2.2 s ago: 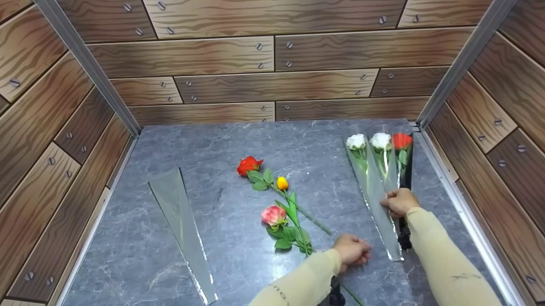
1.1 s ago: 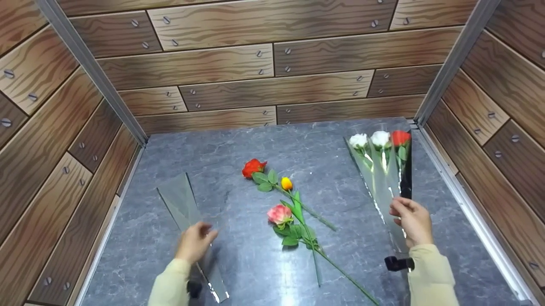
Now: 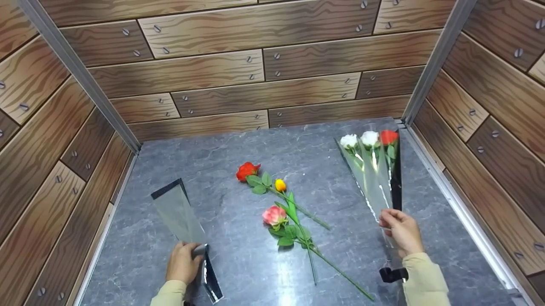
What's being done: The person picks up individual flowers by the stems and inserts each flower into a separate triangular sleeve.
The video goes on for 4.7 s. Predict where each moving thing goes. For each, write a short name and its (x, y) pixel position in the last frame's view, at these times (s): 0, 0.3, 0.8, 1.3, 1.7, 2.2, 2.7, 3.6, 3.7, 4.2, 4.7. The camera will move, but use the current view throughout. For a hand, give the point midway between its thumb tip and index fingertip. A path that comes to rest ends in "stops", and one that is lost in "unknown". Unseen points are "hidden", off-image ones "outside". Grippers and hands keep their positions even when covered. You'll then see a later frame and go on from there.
clear triangular sleeve: (185, 225) (193, 225) (241, 235) (244, 236) (242, 233) (244, 234) (268, 231) (327, 218) (327, 218) (328, 209) (316, 211)
left hand: (213, 251) (227, 237) (281, 239) (293, 239) (287, 240) (298, 245) (303, 250) (281, 252) (277, 252) (253, 248) (235, 239)
right hand: (385, 214) (368, 215) (298, 233) (293, 244) (295, 236) (289, 233) (304, 217) (372, 190) (379, 189) (393, 190) (386, 198)

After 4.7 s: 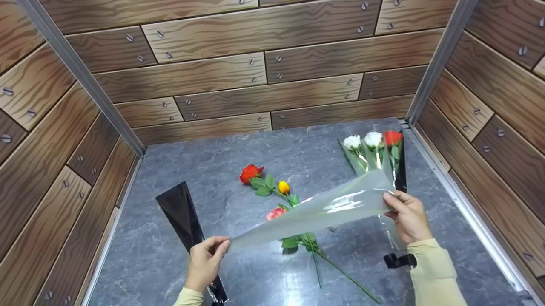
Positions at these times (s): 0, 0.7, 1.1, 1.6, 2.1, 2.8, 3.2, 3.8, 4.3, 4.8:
clear triangular sleeve: (319, 212) (316, 216) (313, 216) (306, 215) (293, 217) (287, 211) (274, 202) (269, 205) stops
pink rose: (306, 244) (306, 244) (306, 244) (306, 244) (306, 244) (306, 244) (306, 244) (300, 243) (303, 241) (306, 231)
left hand: (239, 241) (234, 246) (229, 247) (237, 232) (272, 218) (266, 220) (257, 219) (253, 223) (251, 226) (250, 226)
right hand: (390, 199) (386, 199) (388, 197) (377, 196) (351, 197) (352, 196) (322, 228) (311, 241) (313, 241) (315, 231)

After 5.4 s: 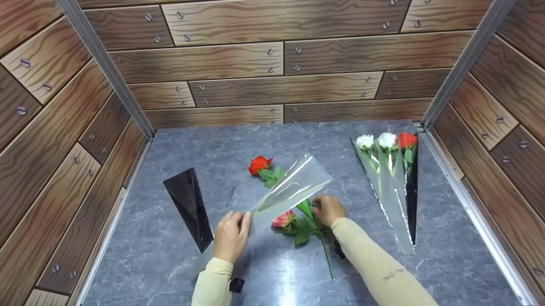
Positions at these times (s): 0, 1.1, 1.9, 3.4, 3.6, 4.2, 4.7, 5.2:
clear triangular sleeve: (276, 201) (275, 203) (276, 217) (293, 213) (292, 213) (283, 211) (288, 216) (295, 214)
red rose: (274, 179) (362, 156) (419, 145) (364, 179) (361, 180) (344, 175) (351, 182) (346, 179)
left hand: (258, 218) (257, 219) (256, 226) (286, 222) (288, 222) (278, 222) (280, 224) (287, 220)
right hand: (319, 208) (348, 188) (379, 166) (327, 195) (325, 196) (362, 171) (376, 170) (362, 168)

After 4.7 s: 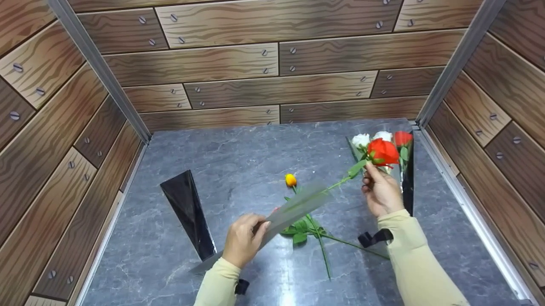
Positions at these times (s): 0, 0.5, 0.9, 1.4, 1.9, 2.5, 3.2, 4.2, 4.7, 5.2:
clear triangular sleeve: (285, 216) (293, 214) (296, 210) (290, 205) (288, 203) (290, 206) (290, 211) (300, 207) (331, 191) (326, 170)
red rose: (344, 180) (337, 177) (326, 182) (319, 182) (314, 182) (305, 193) (301, 202) (311, 198) (354, 174) (335, 140)
left hand: (278, 224) (284, 220) (290, 215) (283, 212) (284, 211) (286, 209) (291, 207) (303, 203) (302, 238) (323, 220)
right hand: (371, 168) (358, 167) (342, 173) (343, 173) (355, 163) (338, 178) (330, 190) (336, 182) (384, 151) (324, 201)

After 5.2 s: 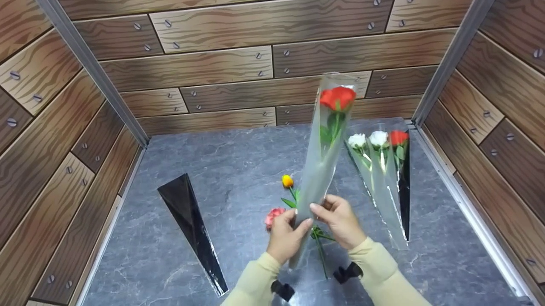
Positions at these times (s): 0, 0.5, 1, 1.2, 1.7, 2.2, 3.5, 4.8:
clear triangular sleeve: (320, 170) (335, 179) (351, 182) (349, 180) (353, 179) (355, 177) (358, 184) (358, 184)
red rose: (329, 140) (332, 148) (344, 163) (342, 163) (345, 163) stops
black triangular sleeve: (189, 224) (189, 224) (189, 224) (189, 224) (189, 224) (189, 224) (189, 223) (250, 217)
left hand: (318, 220) (344, 243) (366, 235) (372, 235) (379, 236) (363, 226) (210, 247) (265, 207)
right hand: (319, 201) (342, 198) (363, 200) (365, 201) (374, 200) (382, 182) (397, 227) (336, 230)

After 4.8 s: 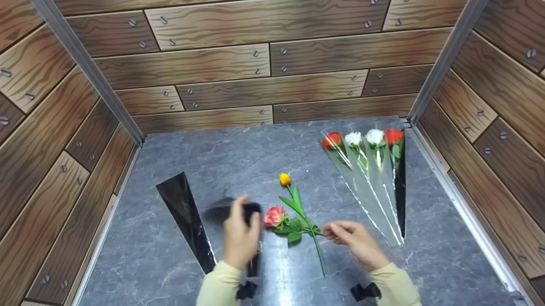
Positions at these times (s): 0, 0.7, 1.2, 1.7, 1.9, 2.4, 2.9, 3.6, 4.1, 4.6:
black triangular sleeve: (249, 217) (305, 228) (320, 230) (321, 227) (323, 225) (316, 217) (315, 220) (318, 222) (318, 225) (314, 220)
left hand: (263, 206) (312, 219) (314, 248) (295, 247) (284, 249) (255, 238) (251, 238) (254, 246) (254, 251) (250, 241)
right hand: (333, 228) (317, 219) (339, 216) (353, 211) (355, 211) (369, 207) (369, 209) (378, 207) stops

